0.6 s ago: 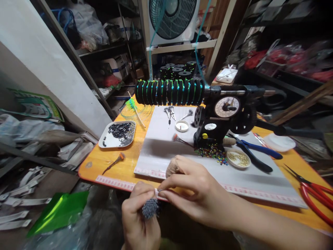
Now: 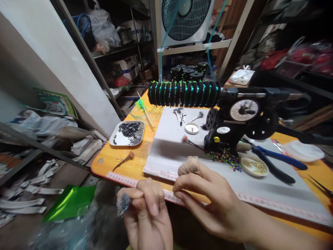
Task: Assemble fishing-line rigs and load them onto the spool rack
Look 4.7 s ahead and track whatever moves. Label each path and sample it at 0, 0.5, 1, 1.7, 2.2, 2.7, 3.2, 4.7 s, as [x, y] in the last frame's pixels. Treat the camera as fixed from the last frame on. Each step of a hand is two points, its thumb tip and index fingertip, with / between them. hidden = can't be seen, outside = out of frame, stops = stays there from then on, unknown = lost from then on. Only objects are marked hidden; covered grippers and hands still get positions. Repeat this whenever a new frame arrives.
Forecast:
bunch of grey line stoppers: [123, 203] [103, 127] [116, 141] [147, 172] [148, 174] [148, 173] [148, 174] [136, 190]
left hand: [143, 197]/[151, 209] [113, 133]/[110, 134] [124, 135]/[120, 136] [166, 181]/[162, 179] [169, 181]/[164, 179] [169, 183]/[164, 179] [168, 182]/[164, 179] [163, 186]/[161, 193]
right hand: [182, 190]/[175, 196] [180, 184]/[175, 190] [180, 179]/[174, 184] [183, 191]/[190, 197] [182, 192]/[191, 198] [182, 191]/[191, 197] [183, 192]/[192, 198] [178, 184]/[173, 186]

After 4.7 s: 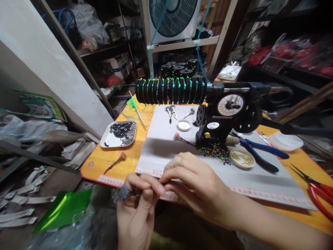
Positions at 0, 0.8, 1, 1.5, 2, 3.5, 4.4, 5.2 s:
bunch of grey line stoppers: [123, 194] [133, 185] [136, 183] [140, 179] [155, 182] [133, 189] [103, 194] [129, 204]
small black rig sleeve: hidden [178, 144] [155, 161] hidden hidden hidden hidden hidden
right hand: [166, 184]/[163, 186] [188, 143]/[175, 140] [168, 204]/[148, 191] [169, 185]/[166, 193] [165, 181]/[164, 186] [167, 188]/[162, 194] [171, 183]/[169, 186] [171, 178]/[165, 184]

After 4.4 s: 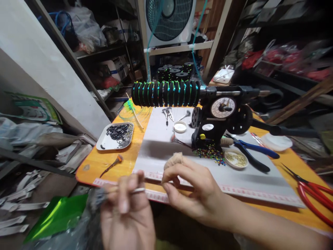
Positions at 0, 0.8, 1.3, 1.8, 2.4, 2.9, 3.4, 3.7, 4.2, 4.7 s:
bunch of grey line stoppers: [98, 198] [124, 207] hidden hidden [125, 214] [127, 227] [101, 163] [105, 180] [134, 220] [128, 231]
bunch of orange line stoppers: [120, 158] [120, 158] [120, 158] [120, 158] [120, 158] [120, 158] [119, 160] [122, 167] [149, 192] [142, 200]
small black rig sleeve: hidden hidden [153, 143] [159, 140] hidden hidden hidden hidden hidden hidden
left hand: [120, 188]/[120, 204] [144, 197]/[147, 200] unknown
right hand: [167, 185]/[164, 188] [166, 179]/[160, 186] [177, 105]/[174, 103] [171, 156]/[170, 158] [152, 198]/[152, 198] [149, 220]/[148, 217] [151, 208]/[148, 213] [155, 195]/[154, 200] [157, 195]/[153, 196] [153, 204]/[150, 204]

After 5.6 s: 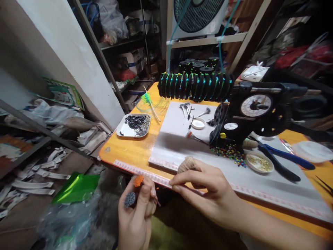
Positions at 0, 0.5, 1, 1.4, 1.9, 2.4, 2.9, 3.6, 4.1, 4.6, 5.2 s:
bunch of grey line stoppers: [130, 199] [130, 201] [149, 197] [107, 174] [119, 150] [167, 176] [167, 179] [149, 179] [149, 178] [149, 186] [122, 113]
bunch of orange line stoppers: [139, 181] [140, 183] [156, 180] [104, 173] [144, 145] stops
left hand: [148, 181]/[152, 194] [149, 182]/[152, 197] [165, 182]/[162, 184] [116, 170]/[126, 180] [135, 149]/[123, 141] [175, 175]/[178, 181] [176, 179]/[173, 182] [160, 178]/[160, 193] [160, 179]/[159, 192] [159, 183]/[161, 188] [130, 115]/[127, 119]
right hand: [177, 186]/[171, 187] [176, 187]/[170, 191] [176, 191]/[170, 191] [185, 179]/[183, 184] [176, 175]/[173, 182] [179, 176]/[174, 178] [180, 178]/[178, 183] [177, 183]/[172, 186] [178, 184]/[172, 185] [180, 188]/[176, 190] [181, 180]/[182, 187]

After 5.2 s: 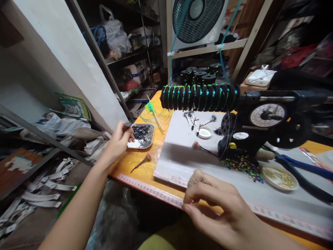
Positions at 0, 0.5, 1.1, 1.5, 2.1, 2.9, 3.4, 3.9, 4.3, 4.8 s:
bunch of grey line stoppers: [126, 126] [144, 130] [132, 130] [155, 187] [157, 196] [141, 225] [156, 215] [168, 207] [177, 200] [164, 202]
left hand: [134, 127]/[131, 131] [151, 135]/[149, 133] [148, 131]/[144, 132] [182, 195]/[171, 197] [182, 202]/[173, 209] [166, 221]/[164, 227] unknown
right hand: [190, 203]/[192, 212] [188, 204]/[186, 210] [185, 207]/[183, 213] [193, 198]/[198, 208] [196, 213]/[203, 223] [185, 224]/[182, 228] [210, 173]/[195, 169] [195, 233]/[186, 233] [188, 202]/[184, 203] [192, 200]/[189, 207]

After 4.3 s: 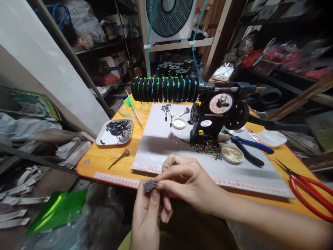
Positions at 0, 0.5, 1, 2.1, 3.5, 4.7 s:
bunch of grey line stoppers: [149, 186] [136, 190] [134, 190] [81, 181] [149, 212] [121, 216]
bunch of orange line stoppers: [126, 152] [126, 152] [126, 152] [126, 152] [156, 192] [130, 191]
left hand: [158, 186]/[162, 192] [148, 187]/[150, 201] [144, 189]/[149, 208] [103, 170]/[103, 176] [155, 194]/[164, 192] [138, 189]/[143, 205]
right hand: [158, 185]/[155, 187] [161, 183]/[159, 189] [161, 181]/[159, 188] [164, 184]/[163, 190] [163, 186]/[159, 190] [160, 193]/[156, 195]

